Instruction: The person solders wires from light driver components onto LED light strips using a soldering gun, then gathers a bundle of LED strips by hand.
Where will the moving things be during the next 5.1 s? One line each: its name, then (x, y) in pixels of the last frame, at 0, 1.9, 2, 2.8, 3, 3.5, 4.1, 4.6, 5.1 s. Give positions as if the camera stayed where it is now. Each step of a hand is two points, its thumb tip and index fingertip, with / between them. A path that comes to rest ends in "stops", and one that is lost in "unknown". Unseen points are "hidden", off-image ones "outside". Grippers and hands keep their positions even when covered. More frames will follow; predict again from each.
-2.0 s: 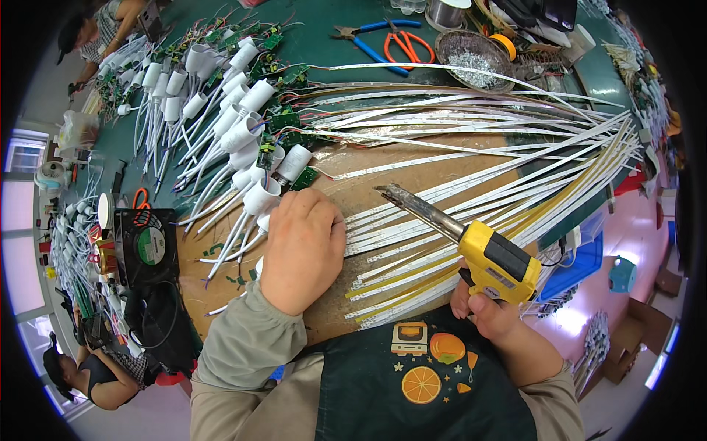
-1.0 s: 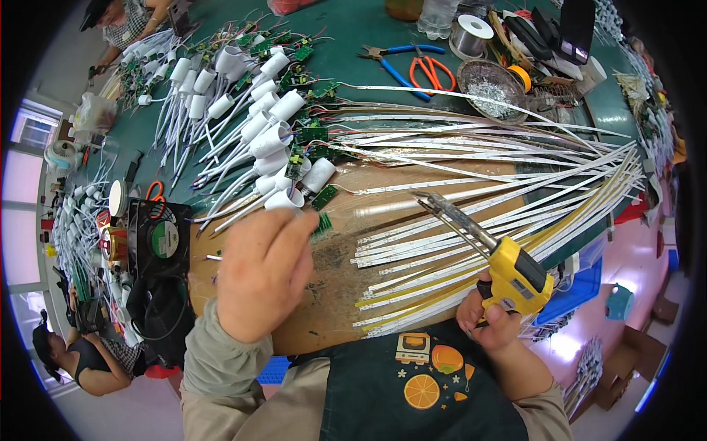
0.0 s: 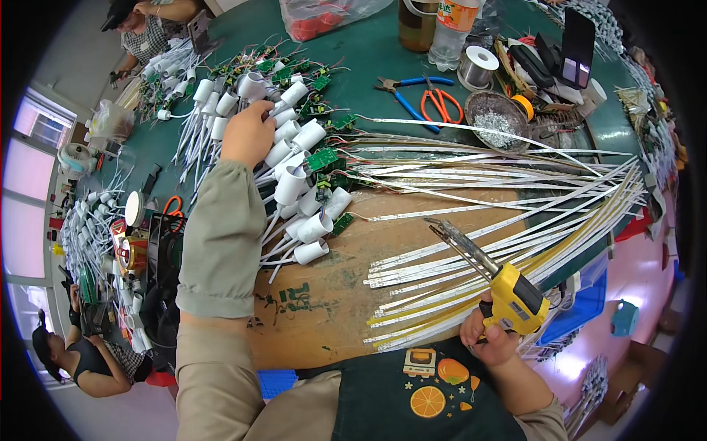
yellow soldering gun: (516, 298) (514, 296) (513, 297) (454, 294) (464, 287) (477, 295) (477, 324) (471, 327) (466, 326)
light driver with white housing and green board: (266, 114) (280, 292) (281, 292) (323, 320) (326, 325) (266, 320) (277, 308) stops
left hand: (272, 119)/(269, 107) (357, 287)/(359, 282) (359, 288)/(360, 283) (407, 340)/(411, 329) (412, 343)/(417, 322) (353, 288)/(365, 277) (350, 276)/(360, 266) stops
right hand: (492, 331)/(481, 292) (487, 332)/(480, 290) (482, 333)/(478, 292) (418, 339)/(420, 318) (425, 329)/(425, 318) (438, 331)/(435, 313) (445, 359)/(448, 335) (444, 360)/(448, 343) (444, 359)/(446, 340)

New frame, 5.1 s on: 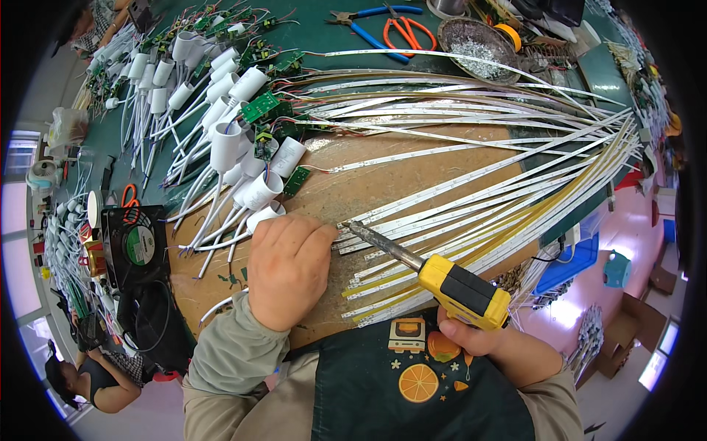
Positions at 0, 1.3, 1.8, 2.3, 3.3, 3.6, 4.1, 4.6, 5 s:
light driver with white housing and green board: (243, 292) (251, 291) (249, 291) (246, 290) (239, 288) (237, 282) (242, 279) (246, 273) (248, 271)

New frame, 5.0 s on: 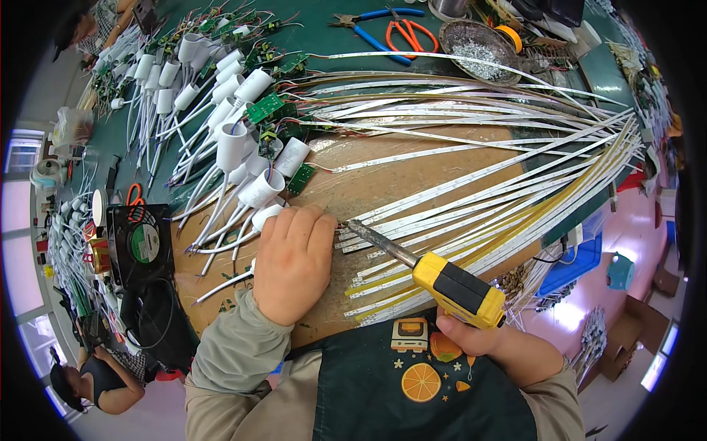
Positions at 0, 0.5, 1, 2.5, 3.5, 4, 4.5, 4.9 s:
yellow soldering gun: (455, 288) (464, 285) (478, 283) (475, 284) (479, 285) (499, 261) stops
light driver with white housing and green board: (252, 269) (253, 269) hidden (253, 269) (254, 269) (254, 269) (254, 270) (236, 286)
right hand: (436, 325)/(435, 301) (439, 322)/(439, 304) (450, 319)/(451, 316) (447, 321)/(447, 302) (448, 322)/(450, 312) (467, 303)/(461, 258) (470, 301)/(462, 256) (467, 300)/(462, 263)

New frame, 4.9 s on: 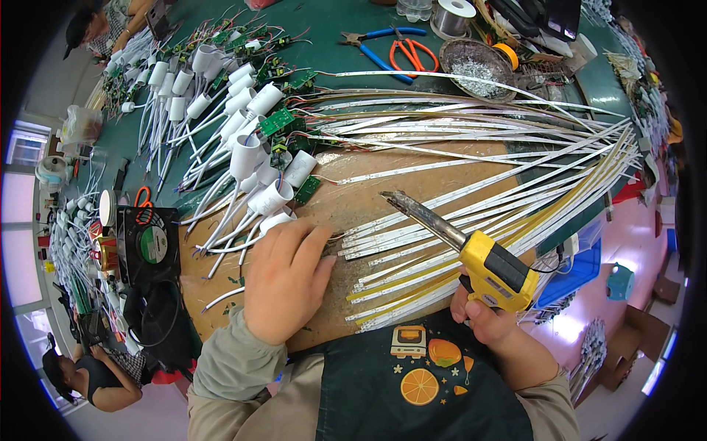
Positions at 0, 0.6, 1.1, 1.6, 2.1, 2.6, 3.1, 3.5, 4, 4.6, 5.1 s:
yellow soldering gun: (496, 269) (521, 273) (513, 269) (509, 269) (508, 270) (508, 269) (476, 292) (464, 296) (461, 295) (474, 291) (473, 293)
light driver with white housing and green board: (242, 289) (254, 99) (234, 101) stops
light driver with white housing and green board: hidden hidden (224, 47) (212, 58) (249, 248) (254, 254) stops
left hand: (325, 258)/(329, 234) (260, 137)/(280, 104) (234, 54)/(230, 32) (207, 46)/(202, 36) (321, 254)/(325, 245) (323, 254)/(330, 243) (323, 253)/(333, 240) stops
right hand: (463, 307)/(459, 272) (486, 308)/(481, 256) (479, 305)/(472, 258) (473, 305)/(468, 254) (473, 309)/(469, 255) (472, 308)/(470, 255) (445, 327)/(445, 316) (440, 334)/(442, 320) (438, 332)/(441, 315) (446, 326)/(445, 324) (447, 325)/(448, 322)

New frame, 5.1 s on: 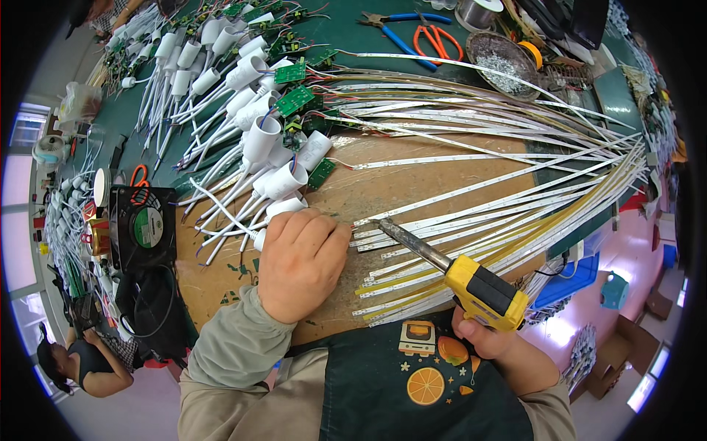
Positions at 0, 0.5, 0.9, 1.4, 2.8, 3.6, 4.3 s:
left hand: (338, 245)/(346, 227) (334, 243)/(347, 227) (336, 242)/(342, 237) (334, 242)/(338, 238) (329, 232)/(330, 221) (333, 235)/(331, 228) (341, 229)/(344, 221)
right hand: (456, 323)/(456, 320) (457, 324)/(457, 290) (455, 321)/(453, 300) (454, 323)/(453, 300) (451, 323)/(452, 309) (450, 324)/(453, 309) (457, 317)/(456, 317)

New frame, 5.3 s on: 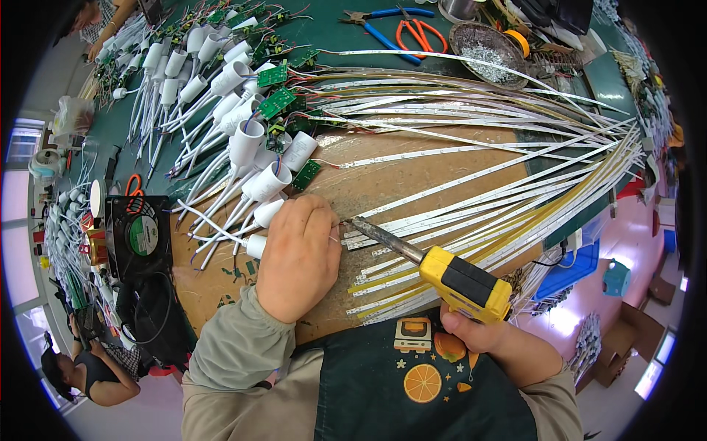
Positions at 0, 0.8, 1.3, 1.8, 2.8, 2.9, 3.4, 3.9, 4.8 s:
yellow soldering gun: (463, 282) (476, 282) (476, 281) (473, 280) (472, 277) (483, 272) (615, 155) (540, 220) (478, 289)
left hand: (328, 231)/(332, 221) (328, 230)/(331, 222) (324, 243)/(319, 228) (329, 229)/(327, 223) stops
right hand: (440, 322)/(438, 301) (450, 320)/(448, 299) (450, 318)/(449, 292) (449, 319)/(448, 300) (449, 317)/(445, 276) (456, 311)/(456, 266) (573, 155)/(573, 141) (506, 270)/(499, 223) (453, 319)/(453, 289)

